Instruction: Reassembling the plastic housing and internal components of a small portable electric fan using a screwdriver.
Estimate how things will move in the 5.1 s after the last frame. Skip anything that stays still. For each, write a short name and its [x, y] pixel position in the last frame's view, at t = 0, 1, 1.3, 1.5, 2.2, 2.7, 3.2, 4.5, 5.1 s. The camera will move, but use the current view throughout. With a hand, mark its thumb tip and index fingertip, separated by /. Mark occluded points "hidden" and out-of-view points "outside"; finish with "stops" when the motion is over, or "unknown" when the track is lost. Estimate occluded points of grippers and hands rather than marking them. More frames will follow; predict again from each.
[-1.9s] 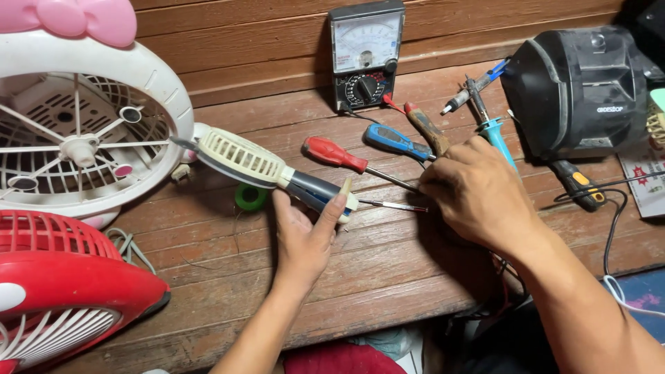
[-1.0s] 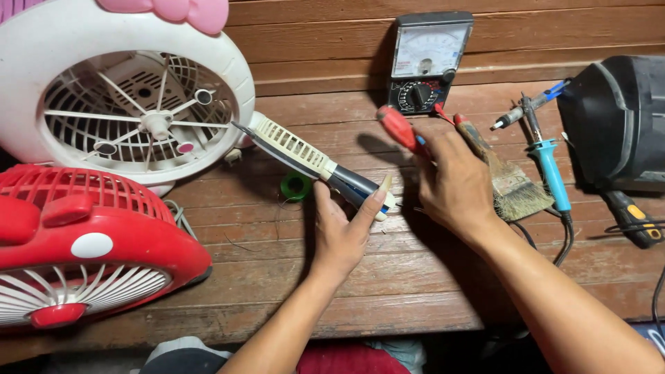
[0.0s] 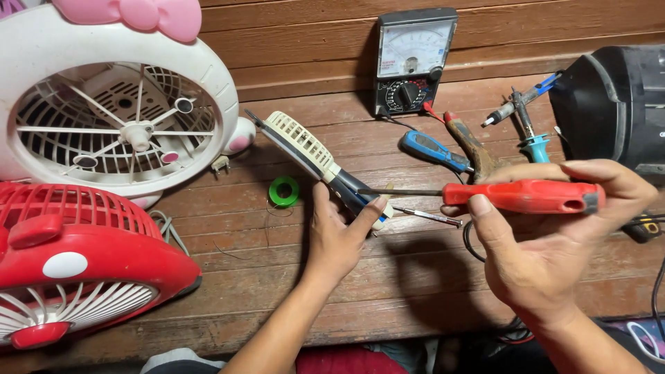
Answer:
small cream and navy handheld fan: [322, 169] [317, 168] [315, 170] [314, 171] [302, 173] [302, 173] [280, 185] [285, 184] [294, 178]
red-handled screwdriver: [488, 195] [400, 224] [391, 228] [390, 228] [392, 229] [398, 231] [401, 242] stops
left hand: [381, 202]/[347, 199] [375, 199]/[344, 194] [377, 197]/[342, 200] [375, 196]/[341, 201] [368, 193]/[334, 198] [369, 199]/[330, 196] [355, 193]/[323, 188] [358, 194]/[321, 178] [363, 199]/[323, 190]
right hand: [482, 191]/[571, 176] [412, 245]/[400, 215] [400, 249]/[392, 219] [398, 249]/[390, 218] [402, 248]/[392, 217] [410, 251]/[397, 223] [414, 265]/[399, 232] [412, 262]/[388, 245] [411, 269]/[397, 233]

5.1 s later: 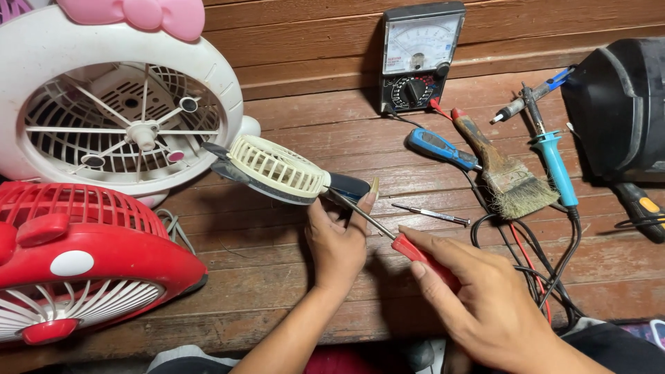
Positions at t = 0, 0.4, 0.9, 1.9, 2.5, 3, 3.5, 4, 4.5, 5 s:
small cream and navy handheld fan: [299, 179] [301, 179] [312, 171] [311, 168] [311, 167] [311, 165] [314, 163] [314, 163] [307, 170] [338, 178]
red-handled screwdriver: [405, 245] [409, 245] [413, 234] [393, 228] [394, 229] [391, 232] [387, 233] [386, 234] [441, 179] [426, 196]
left hand: [369, 200]/[329, 190] [370, 200]/[335, 191] [380, 201]/[341, 195] [378, 194]/[343, 201] [376, 197]/[341, 201] [373, 197]/[340, 193] [375, 197]/[330, 177] [374, 196]/[335, 181] [373, 193]/[340, 167] [399, 216]/[376, 178]
right hand: [417, 272]/[403, 235] [421, 264]/[403, 242] [427, 248]/[404, 234] [403, 248]/[390, 214] [404, 248]/[388, 220] [399, 253]/[387, 222] [399, 256]/[389, 219] [398, 255]/[389, 220] [443, 205]/[438, 199] [399, 238]/[411, 217]

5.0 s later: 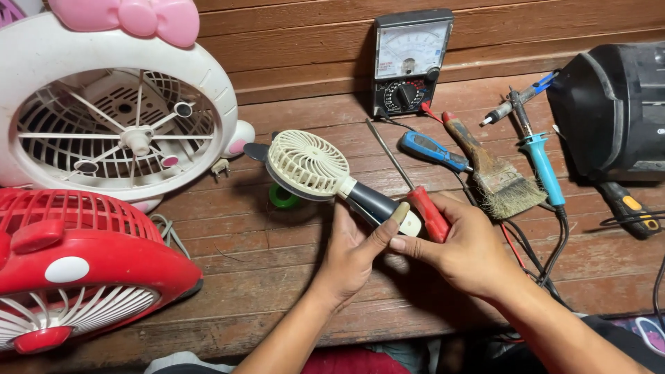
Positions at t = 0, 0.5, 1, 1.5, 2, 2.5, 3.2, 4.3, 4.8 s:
small cream and navy handheld fan: [332, 181] [334, 183] [330, 186] [332, 188] [332, 186] [323, 183] [305, 182] [309, 190] [302, 174]
red-handled screwdriver: [419, 197] [420, 197] [414, 202] [421, 199] [428, 195] [422, 195] [403, 236] [417, 249] [459, 219]
left hand: [393, 218]/[370, 180] [396, 218]/[376, 206] [399, 202]/[380, 190] [396, 192]/[383, 190] [384, 196]/[373, 206] [379, 195]/[367, 195] [353, 194]/[348, 199] [350, 201]/[344, 189] [352, 188]/[346, 192]
right hand: [393, 239]/[405, 219] [400, 236]/[409, 213] [394, 242]/[404, 227] [397, 230]/[405, 229] [395, 220]/[401, 223] [406, 224]/[417, 199] [407, 252]/[408, 241] [421, 266]/[412, 243] [455, 240]/[453, 217]

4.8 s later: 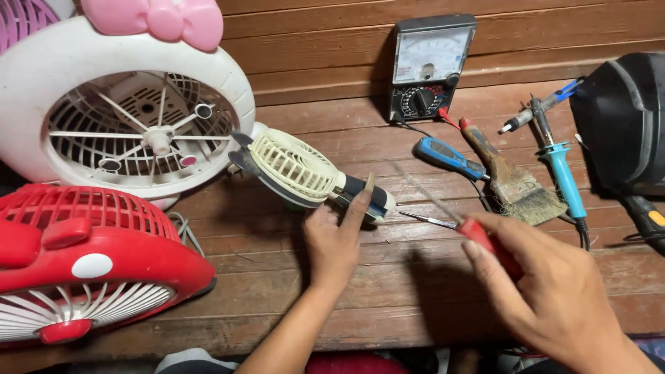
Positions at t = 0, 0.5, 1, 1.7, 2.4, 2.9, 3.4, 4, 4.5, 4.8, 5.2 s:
small cream and navy handheld fan: [315, 180] [347, 186] [362, 188] [369, 180] [371, 182] [378, 175] [374, 178] [371, 183] [374, 186] [384, 186] [381, 188]
red-handled screwdriver: [473, 231] [437, 208] [426, 203] hidden hidden hidden hidden hidden hidden hidden hidden
left hand: [365, 196]/[358, 199] [382, 208]/[375, 196] [400, 216]/[389, 207] [401, 210]/[394, 204] [402, 216]/[393, 205] [410, 223]/[391, 196] [402, 221]/[388, 198] [386, 217]/[378, 219] [372, 218]/[377, 195] [382, 221]/[387, 210] [379, 211]/[345, 208]
right hand: [468, 251]/[467, 228] [440, 225]/[458, 216] [423, 214]/[428, 199] [411, 216]/[405, 191] [410, 220]/[406, 197] [406, 215]/[397, 194] [408, 211]/[396, 189] [394, 239]/[392, 207] [387, 252]/[398, 205] [404, 238]/[398, 215] [409, 229]/[402, 200]

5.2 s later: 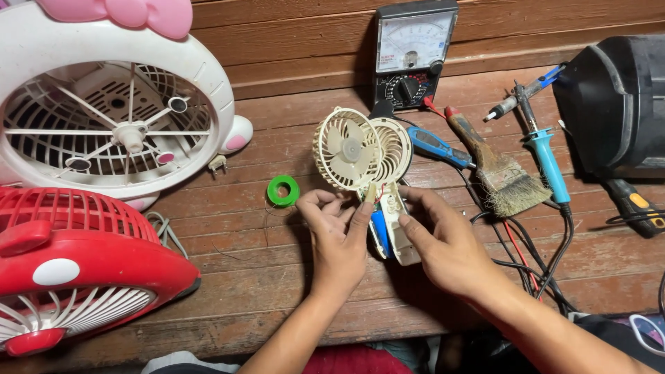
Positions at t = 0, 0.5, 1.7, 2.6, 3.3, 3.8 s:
small cream and navy handheld fan: [370, 177] [357, 180] [361, 178] [356, 179] [355, 180] [361, 178]
left hand: [368, 200]/[334, 198] [356, 188]/[335, 176] [371, 198]/[347, 175] [367, 196]/[349, 176] stops
right hand: [400, 217]/[392, 188] [405, 219]/[397, 191] [376, 215]/[384, 211] [387, 214]/[381, 214] [385, 217]/[379, 218] [383, 215]/[387, 209]

